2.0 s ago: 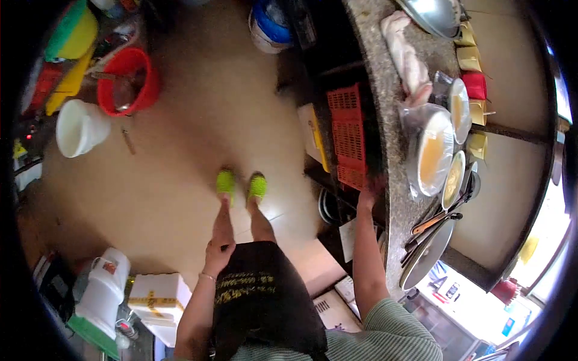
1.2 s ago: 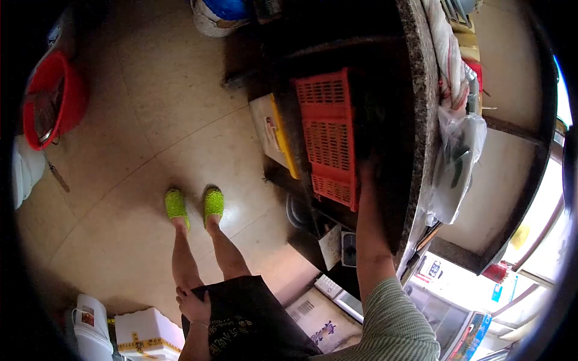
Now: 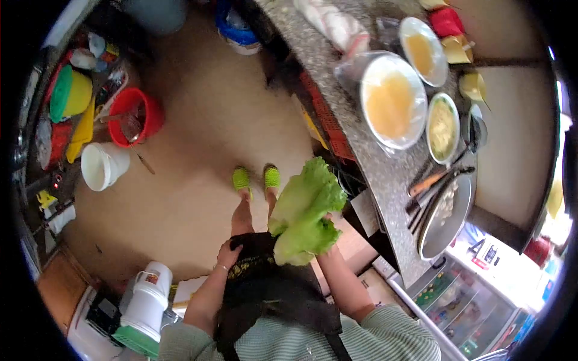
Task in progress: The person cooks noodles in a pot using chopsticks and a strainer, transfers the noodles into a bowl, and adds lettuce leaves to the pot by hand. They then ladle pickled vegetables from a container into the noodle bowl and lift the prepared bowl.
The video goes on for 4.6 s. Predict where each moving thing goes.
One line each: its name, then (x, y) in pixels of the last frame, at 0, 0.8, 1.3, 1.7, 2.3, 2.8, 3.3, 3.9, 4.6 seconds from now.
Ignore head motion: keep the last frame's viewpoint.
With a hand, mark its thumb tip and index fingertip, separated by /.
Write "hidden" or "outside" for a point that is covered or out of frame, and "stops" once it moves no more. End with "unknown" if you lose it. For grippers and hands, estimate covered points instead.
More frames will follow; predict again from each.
green lettuce leaves: (307, 212) (458, 239) (460, 232) (457, 249) (461, 224) (452, 231) (448, 229) (435, 236) (432, 238)
left hand: (241, 246)/(231, 239) (319, 220)/(313, 218) (330, 216)/(324, 212) (438, 239)/(437, 231) (480, 254)/(479, 247) (476, 256)/(479, 247) (477, 255)/(478, 248) (470, 256)/(470, 250) (474, 258)/(470, 253)
right hand: (317, 213)/(311, 203) (485, 255)/(483, 249) (484, 254)/(484, 249) (487, 265)/(489, 265) (478, 266)/(480, 258) (483, 268)/(490, 260) (479, 259)/(482, 254) (477, 258)/(476, 254) (479, 255)/(477, 251)

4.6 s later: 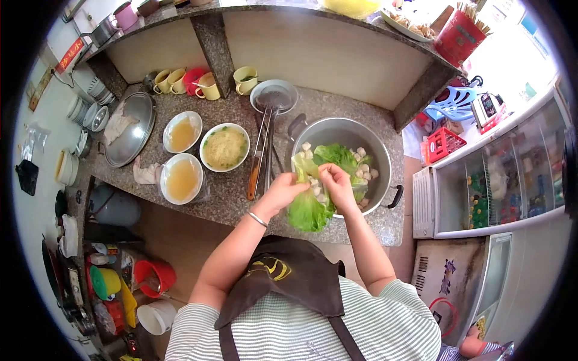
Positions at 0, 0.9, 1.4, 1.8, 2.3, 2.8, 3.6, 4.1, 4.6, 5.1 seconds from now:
green lettuce leaves: (310, 203) (299, 218) (304, 214) (315, 199) (327, 167) stops
wire strainer with wooden handle: (265, 135) (265, 135) (265, 135) (265, 135) (265, 135) (265, 135) (265, 135) (268, 127) (304, 136) (342, 186)
left hand: (310, 184)/(313, 183) (311, 197)/(313, 200) (318, 193)/(318, 197) (328, 180)/(323, 180) (320, 208)/(319, 209) (255, 228)/(256, 218) (159, 304)/(162, 303) (153, 250)/(154, 249) (195, 253)/(197, 252) (205, 237)/(206, 236)
right hand: (319, 174)/(318, 172) (323, 192)/(323, 186) (336, 184)/(329, 184) (385, 188)/(380, 189) (346, 183)/(340, 182) (303, 194)/(300, 189) (126, 235)/(133, 230) (248, 188)/(256, 177) (285, 208)/(299, 192) (324, 246)/(338, 233)

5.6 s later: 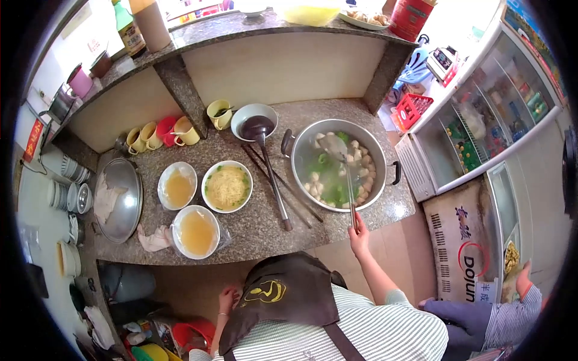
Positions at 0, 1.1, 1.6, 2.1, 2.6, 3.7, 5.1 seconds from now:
wire strainer with wooden handle: (347, 173) (318, 167) (263, 146) (258, 157) stops
large metal pot lid: (118, 200) (118, 200) (121, 200) (124, 196) (300, 157) (339, 162) (339, 162)
stained beige cloth: (107, 198) (107, 198) (112, 196) (108, 194) (309, 141) (344, 151) (344, 151)
long dark chopsticks: (284, 185) (284, 185) (284, 185) (284, 185) hidden (308, 204) (267, 208)
left hand: (234, 288)/(234, 287) (99, 207)/(90, 200) (103, 195)/(98, 187) (97, 189)/(93, 179) (317, 142)/(319, 127) (154, 175)/(158, 167) (123, 258)/(128, 256)
right hand: (349, 229)/(356, 214) (289, 230)/(302, 216) (256, 200)/(259, 182) (303, 224)/(314, 216) (320, 230)/(324, 225) (323, 204)/(319, 206) (261, 209)/(258, 209)

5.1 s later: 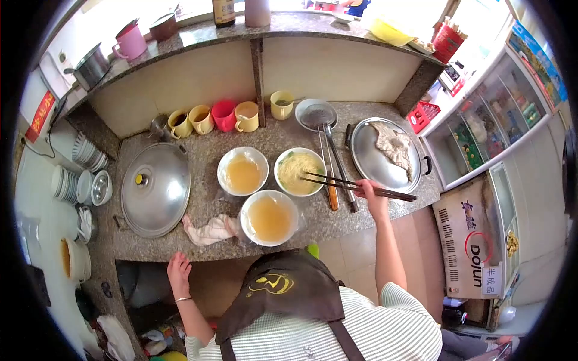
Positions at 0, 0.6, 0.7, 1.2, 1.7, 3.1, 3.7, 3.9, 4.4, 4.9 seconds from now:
long dark chopsticks: (357, 186) (357, 191) (345, 172) (361, 183) stops
cream bucket of pickled vegetables: (75, 260) (75, 260) (75, 260) (75, 260) (75, 260) (138, 273) (251, 287) (274, 297) (316, 276) (332, 243)
yellow-green spoon: hidden hidden hidden hidden (58, 245) (149, 272) (259, 264) (305, 289) (345, 259) (369, 231)
left hand: (176, 255)/(178, 253) (200, 208)/(202, 207) (203, 179)/(204, 177) (133, 147)/(136, 144) (76, 262)/(80, 262) (113, 307)/(111, 295) (232, 341)/(226, 327) (264, 351)/(256, 340) (330, 319)/(322, 316) (354, 270)/(346, 271)
right hand: (368, 182)/(361, 184) (379, 205)/(366, 203) (366, 195)/(355, 194) (343, 151)/(339, 152) (219, 179)/(236, 169) (144, 263)/(144, 261) (281, 281)/(277, 276) (338, 304)/(333, 300) (381, 256)/(381, 254) (393, 223)/(391, 222)

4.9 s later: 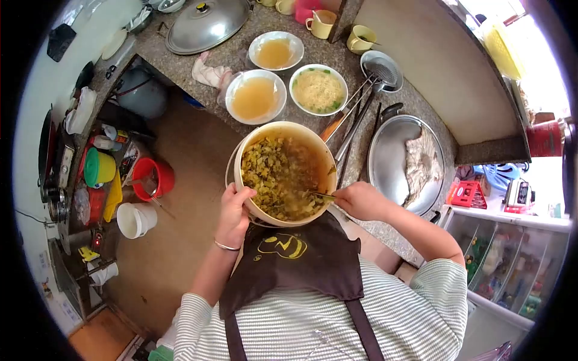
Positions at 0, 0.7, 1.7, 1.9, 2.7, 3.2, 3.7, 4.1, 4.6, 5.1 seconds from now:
cream bucket of pickled vegetables: (284, 174) (297, 155) (298, 160) stops
yellow-green spoon: (319, 195) (330, 157) (331, 79) (337, 78) (330, 164) (332, 181) (324, 148) (336, 70) (338, 88) (339, 87)
left hand: (252, 190)/(246, 184) (277, 174)/(271, 168) (277, 183)/(274, 178) (276, 182)/(273, 178) (266, 177)/(268, 178) (265, 178)/(267, 181) (269, 178)/(272, 178) stops
right hand: (338, 201)/(338, 201) (350, 159)/(347, 164) (350, 97)/(351, 88) (356, 96)/(357, 87) (359, 170)/(351, 164) (351, 181)/(345, 180) (358, 145)/(349, 149) (360, 86)/(353, 87) (350, 104)/(349, 94) (353, 102)/(352, 92)

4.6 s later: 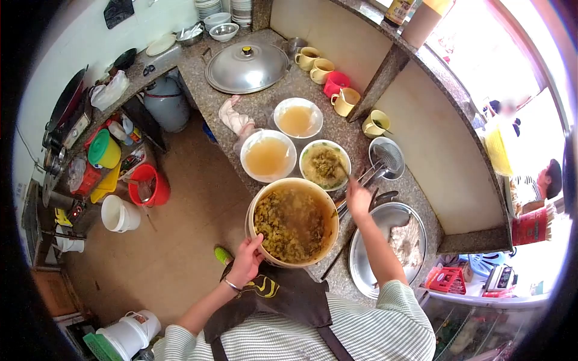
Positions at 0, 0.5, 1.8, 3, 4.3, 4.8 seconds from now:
cream bucket of pickled vegetables: (293, 223) (294, 222) (294, 220) (294, 223) (139, 152) (116, 89)
yellow-green spoon: (342, 169) (343, 168) (314, 230) (349, 159) (143, 146) (143, 146)
left hand: (259, 235)/(262, 233) (259, 236)/(262, 233) (261, 235)/(264, 234) (268, 241)/(266, 237) (126, 179)/(129, 174) (100, 102)/(104, 100)
right hand: (349, 185)/(350, 176) (352, 185)/(353, 175) (333, 238)/(328, 229) (364, 177)/(361, 171) (158, 157)/(162, 137) outside/(97, 20)

